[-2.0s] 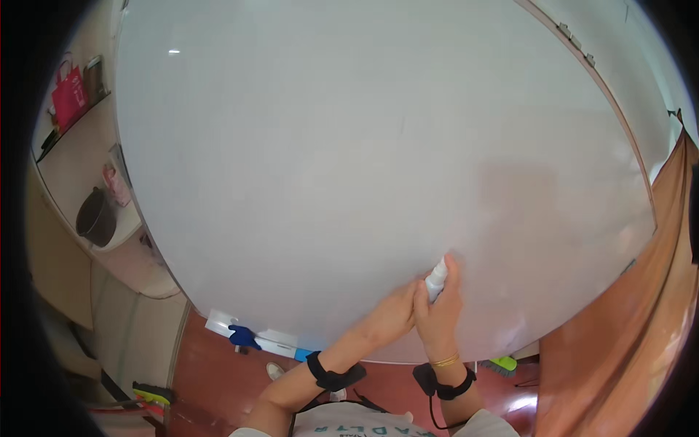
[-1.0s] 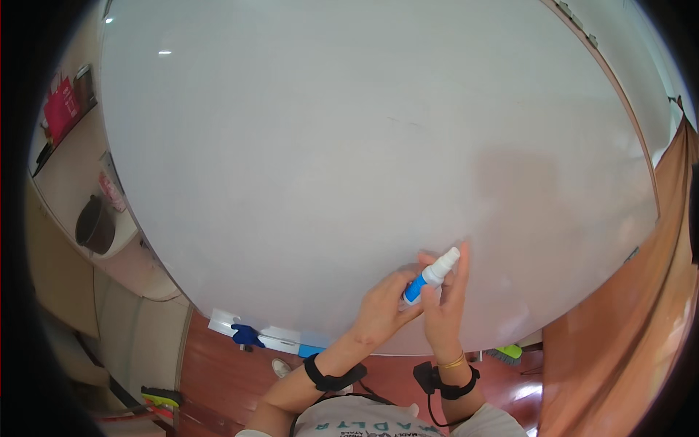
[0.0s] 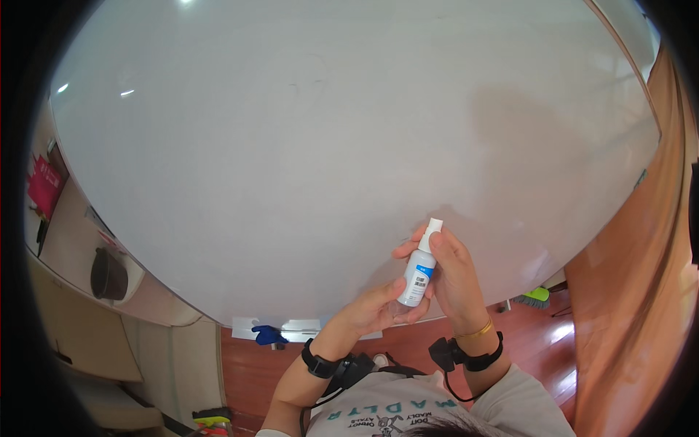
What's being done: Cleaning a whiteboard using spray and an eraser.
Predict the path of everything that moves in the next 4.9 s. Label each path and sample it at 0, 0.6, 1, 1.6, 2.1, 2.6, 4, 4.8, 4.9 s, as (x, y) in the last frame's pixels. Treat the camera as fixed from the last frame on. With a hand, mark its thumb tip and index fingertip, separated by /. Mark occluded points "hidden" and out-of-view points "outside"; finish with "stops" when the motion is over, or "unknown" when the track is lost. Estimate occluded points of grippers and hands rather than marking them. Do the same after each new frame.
small white spray bottle with blue label: (421, 267) (419, 271) (413, 272) (414, 263) (412, 247) (410, 246) (402, 247) (412, 244) (415, 244)
left hand: (396, 274)/(430, 295) (400, 287)/(429, 298) (421, 300)/(418, 282) (411, 287)/(398, 262) (413, 271)/(397, 248) (407, 268)/(394, 242) (402, 270)/(392, 250) (412, 265)/(399, 241) (416, 268)/(400, 240)
right hand: (437, 232)/(416, 239) (433, 238)/(411, 244) (437, 238)/(400, 251) (444, 217)/(395, 262) (429, 206)/(405, 249) (431, 203)/(402, 245) (418, 206)/(394, 249) (429, 202)/(405, 243) (434, 201)/(409, 242)

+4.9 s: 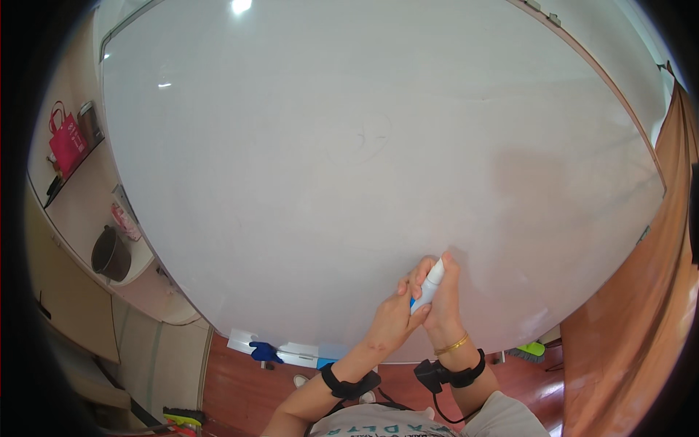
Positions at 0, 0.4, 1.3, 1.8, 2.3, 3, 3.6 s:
small white spray bottle with blue label: (429, 285) (435, 284) (401, 290) (409, 289) (433, 290) (433, 301) (432, 300)
left hand: (426, 307)/(415, 281) (429, 304)/(421, 281) (408, 307)/(395, 285) (408, 306)/(400, 292) (428, 311)/(420, 291) (433, 321)/(420, 301) (429, 317)/(418, 300)
right hand: (451, 250)/(425, 283) (456, 249)/(432, 282) (417, 251)/(396, 284) (426, 253)/(404, 285) (455, 259)/(429, 289) (457, 268)/(431, 298) (454, 264)/(428, 296)

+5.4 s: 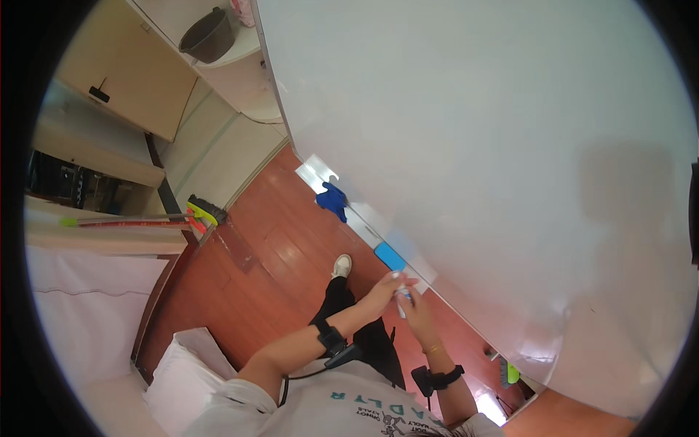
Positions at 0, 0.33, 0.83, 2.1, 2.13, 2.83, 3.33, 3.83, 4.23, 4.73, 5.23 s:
small white spray bottle with blue label: (402, 298) (360, 262) (369, 239) hidden hidden (417, 319) stops
blue whiteboard eraser with black felt: (389, 257) (389, 257) (385, 258) (545, 343) (548, 344) (575, 336) (586, 350) (593, 355) (572, 336) (574, 422) (557, 399)
left hand: (401, 275)/(406, 276) (355, 248)/(355, 247) (365, 241)/(362, 239) (481, 303)/(504, 303) (487, 304)/(511, 306) (543, 266)/(589, 257) unknown
right hand: (407, 294)/(407, 287) (389, 285)/(398, 274) (387, 272)/(400, 259) (517, 318)/(556, 342) (519, 318)/(560, 346) (546, 312)/(590, 321) (563, 329)/(597, 345) (566, 331)/(596, 348) (537, 312)/(581, 326) (547, 436)/(589, 364) (547, 393)/(559, 348)

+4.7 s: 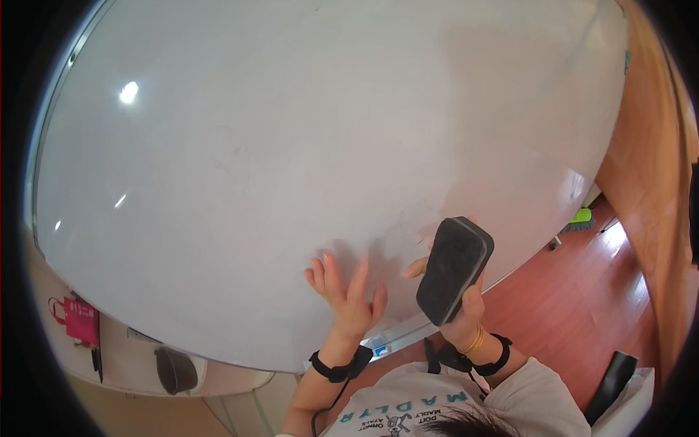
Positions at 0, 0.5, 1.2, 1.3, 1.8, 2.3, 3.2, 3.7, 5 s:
blue whiteboard eraser with black felt: (453, 270) (447, 274) (415, 286) (416, 277) (419, 234) (408, 236) (398, 241) (389, 258) (374, 269)
left hand: (379, 278)/(363, 255) (436, 325)/(429, 298) (402, 288)/(400, 271) (400, 286)/(395, 268) (372, 264)/(356, 233) (374, 267)/(346, 240) unknown
right hand: (480, 288)/(456, 221) (459, 273)/(440, 248) (404, 294)/(413, 282) (404, 288)/(414, 267) (408, 253)/(422, 216) (394, 255)/(406, 216) (388, 261)/(394, 227) (382, 271)/(387, 239) (380, 277)/(371, 253)

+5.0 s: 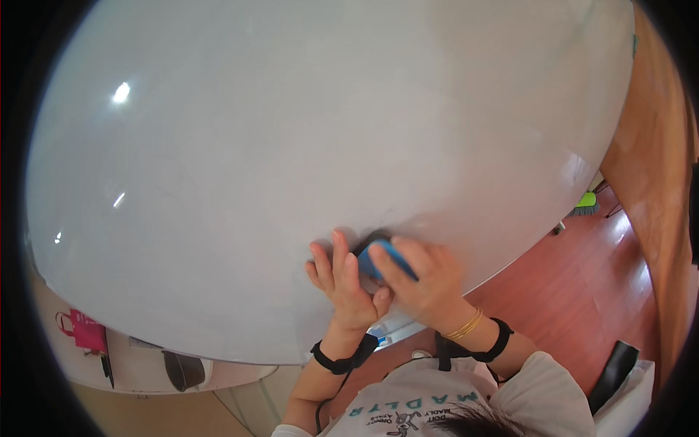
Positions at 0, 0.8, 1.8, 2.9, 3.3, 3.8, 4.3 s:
blue whiteboard eraser with black felt: (384, 260) (383, 259) (414, 238) (407, 231) (426, 246) (436, 232) (448, 246)
right hand: (390, 267)/(382, 243) (394, 266)/(380, 246) (403, 259)/(412, 226) (396, 247)/(407, 212) (408, 256)/(421, 226) (424, 247)/(439, 213) (430, 254)/(444, 222)

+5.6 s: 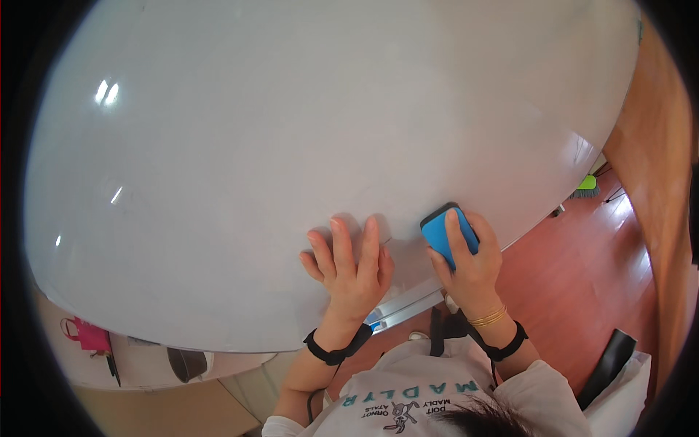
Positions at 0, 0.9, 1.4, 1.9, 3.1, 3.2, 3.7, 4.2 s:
blue whiteboard eraser with black felt: (450, 235) (443, 232) (435, 229) (425, 225) (410, 222) (415, 217) (434, 210) (442, 204)
left hand: (375, 244)/(369, 216) (377, 242)/(366, 212) (380, 242)/(368, 212) (376, 238)/(362, 217) (381, 236)/(362, 214) (380, 238)/(359, 218) (374, 240)/(354, 223) (378, 239)/(349, 225)
right hand: (433, 245)/(446, 209) (428, 245)/(440, 209) (423, 247)/(434, 210) (409, 241)/(419, 202) (408, 230)/(411, 196) (404, 238)/(402, 207) (410, 233)/(410, 203) (413, 230)/(418, 197)

